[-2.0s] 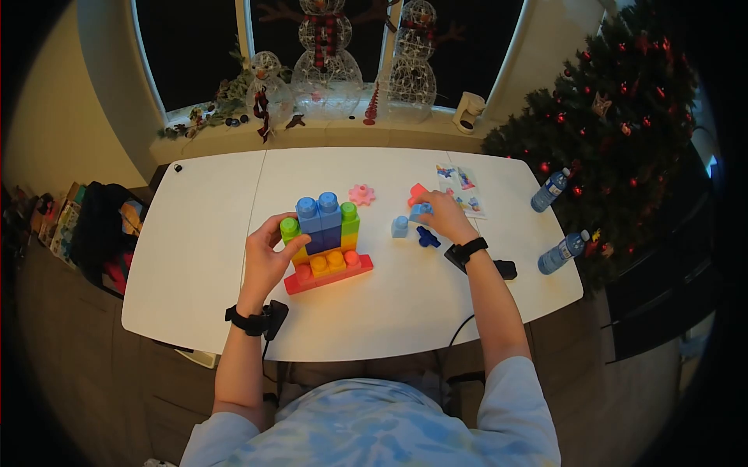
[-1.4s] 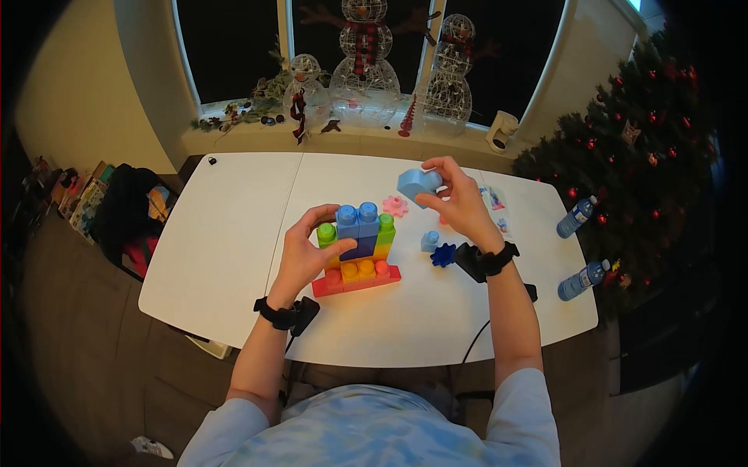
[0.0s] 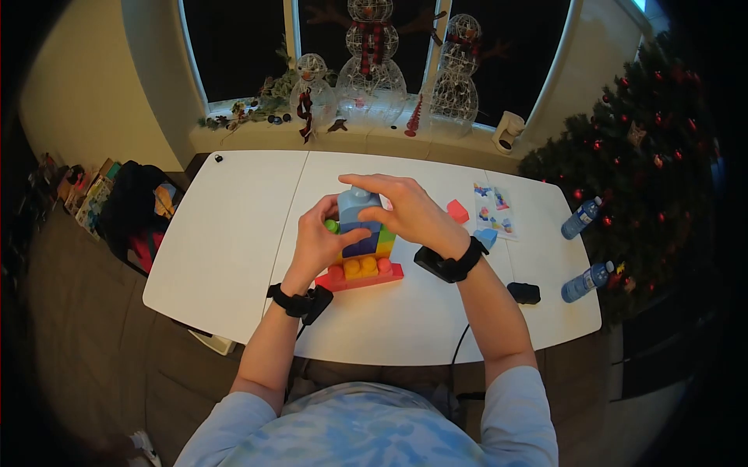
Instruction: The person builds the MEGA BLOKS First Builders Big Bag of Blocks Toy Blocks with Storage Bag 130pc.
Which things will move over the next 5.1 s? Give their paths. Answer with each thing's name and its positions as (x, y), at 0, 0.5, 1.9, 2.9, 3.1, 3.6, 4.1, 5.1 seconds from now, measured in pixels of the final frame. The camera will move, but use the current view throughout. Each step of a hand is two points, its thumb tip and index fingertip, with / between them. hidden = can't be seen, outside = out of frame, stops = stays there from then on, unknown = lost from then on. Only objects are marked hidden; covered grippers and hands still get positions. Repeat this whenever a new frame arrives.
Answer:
multicolored block tower with red base: (359, 251) (363, 250) (360, 252) (349, 239) (331, 223) (349, 197) stops
wide light blue single-stud block: (358, 202) (359, 205) (359, 205) (348, 200) (323, 182) (339, 153) (349, 149) (349, 149)
small light blue block: (433, 241) (433, 241) (362, 178) (347, 179) (319, 158) (337, 128) (346, 124) (346, 124)
dark blue gear wheel: (449, 257) (449, 257) (449, 257) (449, 257) (449, 257) (449, 257) (449, 257) (429, 253)
pink gear wheel: (401, 205) (401, 205) hidden hidden hidden (424, 233) (428, 242) (428, 242)
left hand: (367, 230)/(351, 200) (367, 230)/(351, 202) (369, 221)/(356, 195) (343, 241)/(333, 215) (324, 219)/(314, 200) (339, 188)/(331, 171) (365, 184)/(346, 149) (432, 266)/(433, 235)
right hand: (364, 212)/(346, 175) (437, 232)/(435, 214) (363, 195)/(354, 161) (364, 207)/(359, 184) (379, 213)/(371, 195) (425, 245)/(415, 225) (474, 236)/(476, 215) (475, 229)/(469, 229)

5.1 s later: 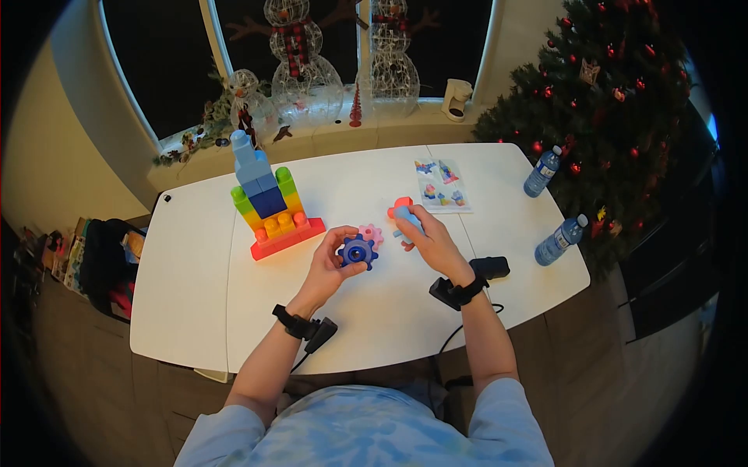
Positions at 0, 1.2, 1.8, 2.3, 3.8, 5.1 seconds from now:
light blue axle block: (407, 218) (312, 222) (295, 244) (296, 253) hidden (261, 226)
dark blue gear wheel: (356, 252) (296, 234) (292, 257) (297, 265) hidden (256, 237)
pink gear wheel: (370, 236) (370, 236) (370, 236) (370, 236) (329, 230) (351, 246)
coral red axle block: (401, 205) (401, 205) (399, 206) (398, 207) (345, 222) (358, 239)
left hand: (365, 265)/(359, 232) (286, 240)/(296, 212) (300, 261)/(280, 243) (364, 248)/(351, 213) (335, 246)/(323, 217) (264, 248)/(248, 213)
right hand: (398, 217)/(398, 217) (300, 227)/(314, 202) (382, 212)/(386, 189) (397, 216)/(403, 194) (335, 236)/(338, 206) (350, 258)/(351, 230)

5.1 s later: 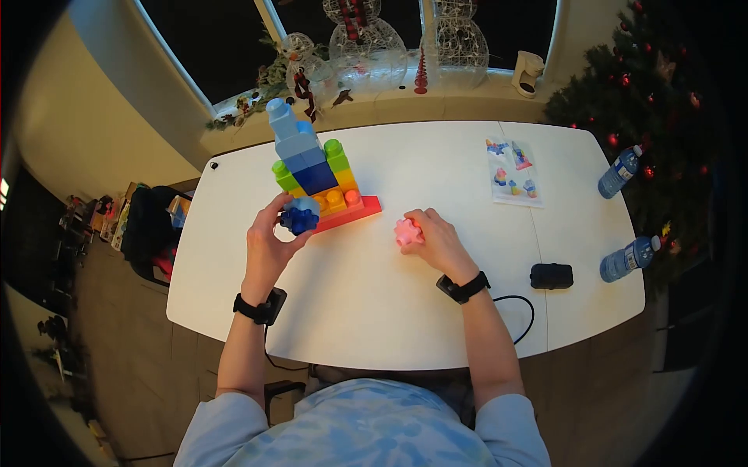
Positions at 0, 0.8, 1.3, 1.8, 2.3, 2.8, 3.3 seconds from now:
dark blue gear wheel: (298, 218) (311, 210) (310, 212) stops
pink gear wheel: (407, 232) (406, 234) (404, 233) (348, 203) (339, 205) stops
coral red axle block: (415, 226) (415, 227) (412, 228) (335, 191) (327, 193) stops
left hand: (306, 231)/(290, 192) (318, 220)/(306, 188) (318, 226)/(304, 193) (313, 227)/(300, 195) (312, 231)/(298, 197) unknown
right hand: (403, 247)/(409, 216) (404, 248)/(406, 220) (402, 245)/(403, 216) (343, 201)/(339, 184) (339, 192)/(337, 179) stops

